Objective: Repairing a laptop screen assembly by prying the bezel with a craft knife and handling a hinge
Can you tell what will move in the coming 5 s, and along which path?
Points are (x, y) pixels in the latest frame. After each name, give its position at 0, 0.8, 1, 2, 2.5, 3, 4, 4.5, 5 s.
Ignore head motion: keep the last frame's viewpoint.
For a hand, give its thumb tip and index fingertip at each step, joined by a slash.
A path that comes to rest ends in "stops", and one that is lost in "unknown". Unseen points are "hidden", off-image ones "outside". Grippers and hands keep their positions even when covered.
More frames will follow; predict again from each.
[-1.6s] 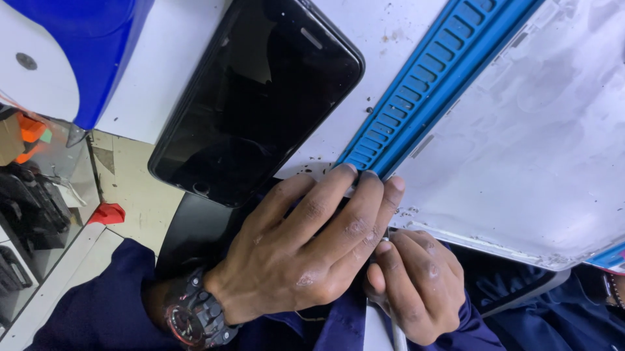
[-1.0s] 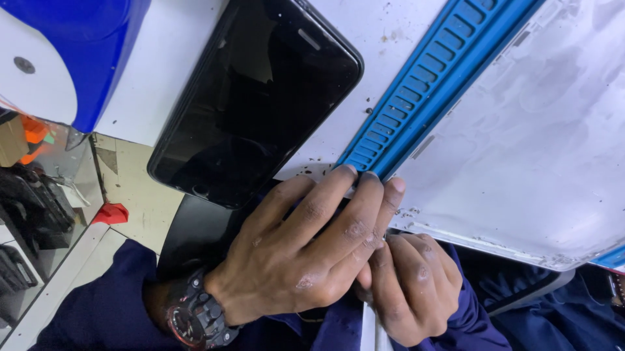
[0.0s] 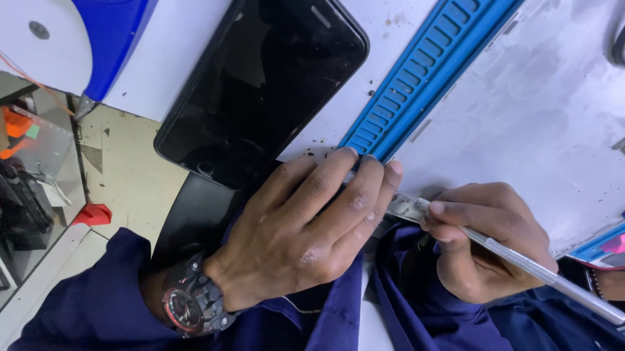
silver craft knife: (513, 256) (499, 271) (504, 268) (510, 259) (512, 206) (508, 210) (515, 187) (510, 172) (523, 191)
left hand: (389, 182)/(395, 167) (394, 188)/(416, 173) (394, 191)/(414, 175) (395, 189)/(416, 179) (392, 199)/(410, 191) (395, 201)/(413, 189) (399, 200)/(414, 184) (404, 196)/(417, 187) (408, 183)/(423, 183)
right hand: (438, 226)/(440, 210) (437, 235)/(432, 217) (446, 236)/(437, 215) (454, 238)/(441, 225) (442, 213)/(436, 197) (441, 218)/(433, 203) (427, 204)/(434, 192) (416, 197)/(432, 188) (416, 204)/(429, 196)

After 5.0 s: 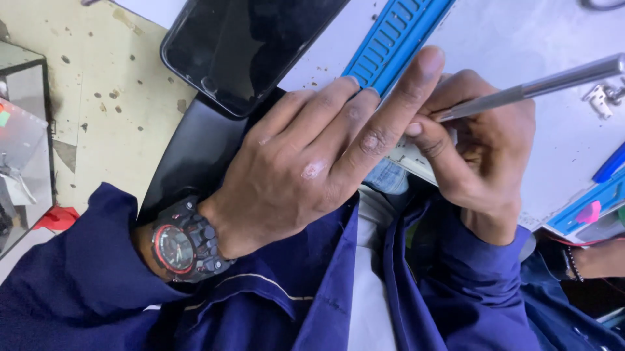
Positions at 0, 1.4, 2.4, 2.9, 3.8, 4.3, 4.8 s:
silver craft knife: (513, 95) (518, 109) (507, 116) (516, 93) (508, 106) (501, 72) (501, 86)
left hand: (407, 101)/(427, 68) (402, 103)/(424, 71) (391, 93)/(432, 74) (386, 100)/(417, 72) (390, 99)/(421, 77) (391, 100)/(427, 73) (381, 107)/(420, 79)
right hand: (416, 120)/(425, 122) (427, 126)/(424, 124) (417, 123)/(416, 134) (432, 120)/(432, 115) (420, 123)/(426, 123) (398, 113)/(427, 127) (411, 120)/(421, 126)

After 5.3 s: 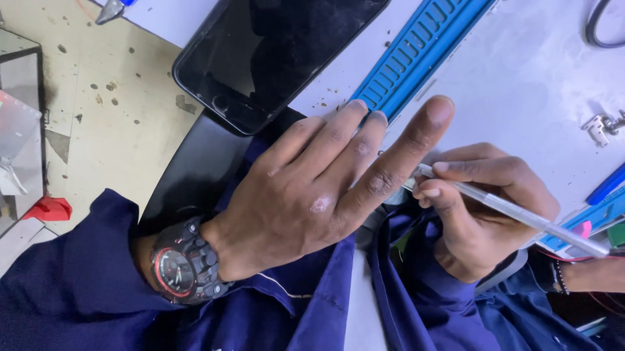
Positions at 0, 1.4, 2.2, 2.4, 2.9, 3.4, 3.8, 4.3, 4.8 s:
silver craft knife: (493, 202) (498, 176) (498, 177) (499, 177) (500, 188) (501, 172) (499, 168) (352, 267) (389, 245)
left hand: (392, 127)/(431, 119) (382, 145)/(429, 123) (380, 139)/(429, 119) (381, 139)/(428, 119) (384, 138)/(433, 121) (382, 140)/(433, 125) (383, 136)/(435, 123) (384, 137)/(436, 125) (388, 132)/(446, 124)
right hand: (430, 185)/(445, 168) (439, 170)/(452, 170) (442, 172)/(455, 172) (445, 170)/(458, 173) (445, 179)/(463, 172) (447, 164)/(460, 166) (441, 171)/(449, 160) (394, 169)/(398, 192) (394, 198)/(399, 210)

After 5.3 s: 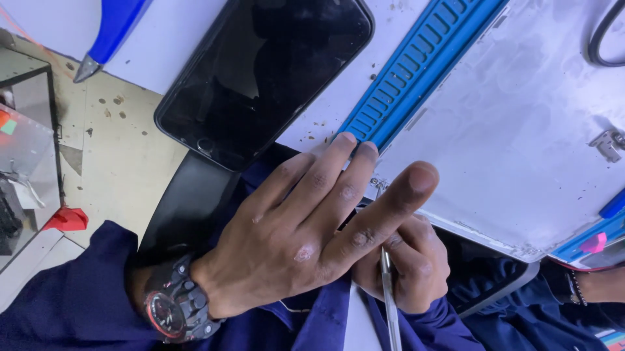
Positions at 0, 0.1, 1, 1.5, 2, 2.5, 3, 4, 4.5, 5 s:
silver craft knife: (387, 281) (386, 279) (385, 273) (381, 272) (377, 275) (391, 296) (413, 274) (463, 248) (471, 253) (463, 249)
left hand: (370, 188)/(416, 176) (378, 183)/(412, 174) (386, 206)/(389, 155) (377, 188)/(389, 157) (385, 203)/(388, 158) (378, 194)/(392, 157) (379, 188)/(393, 158) (375, 185)/(389, 158) stops
right hand: (376, 230)/(387, 241) (377, 229)/(388, 241) (371, 224)/(382, 232) (376, 221)/(378, 234) (372, 214)/(380, 235) (367, 224)/(384, 227) (373, 224)/(389, 223) (417, 225)/(419, 215) (431, 242)/(430, 230) (415, 230)/(412, 220)

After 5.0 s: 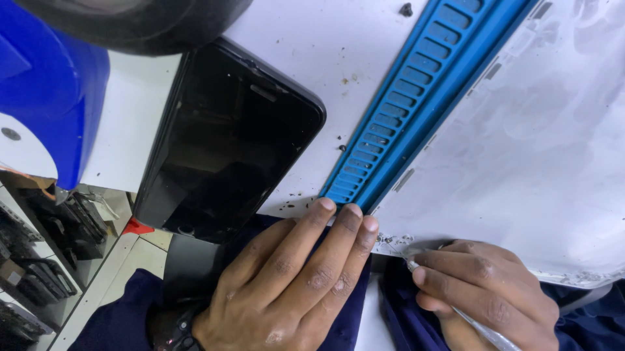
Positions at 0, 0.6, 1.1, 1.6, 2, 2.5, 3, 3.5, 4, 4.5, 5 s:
silver craft knife: (471, 322) (418, 279) (415, 276) (467, 319) (470, 318) (418, 269) (420, 266) (473, 318) (413, 255) (494, 332) (492, 319)
left hand: (357, 258)/(376, 221) (365, 239)/(379, 218) (357, 260)/(378, 220) (362, 253)/(379, 221) (363, 254)/(381, 219) (367, 242)/(380, 217) (367, 248)/(382, 218) (366, 246)/(381, 219) (372, 257)/(388, 218) (374, 251)/(391, 212) (381, 240)/(390, 215)
right hand: (415, 294)/(414, 279) (416, 301)/(420, 280) (408, 295)/(416, 287) (419, 288)/(419, 279) (424, 282)/(421, 276) (415, 288)/(415, 278) (417, 289)/(420, 280) (424, 277)/(420, 276) (424, 292)/(421, 277) (426, 278)/(429, 269) (430, 271)/(433, 264)

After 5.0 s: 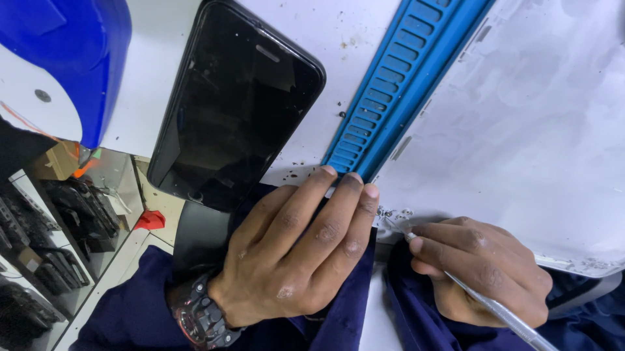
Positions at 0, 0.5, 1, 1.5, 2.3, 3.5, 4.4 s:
silver craft knife: (474, 294) (469, 302) (482, 308) (473, 303) (460, 339) (480, 324) (445, 314)
left hand: (365, 215)/(375, 193) (379, 207)/(369, 203) (381, 198)/(366, 213) (374, 205)/(364, 211) (367, 225)/(354, 219) (358, 222)/(347, 224) (361, 226)/(347, 227)
right hand: (416, 250)/(420, 244) (412, 243)/(413, 248) (420, 266)/(428, 256) (419, 249)/(415, 250) (409, 281)/(412, 264) (418, 292)/(418, 262) (398, 254)/(407, 256)

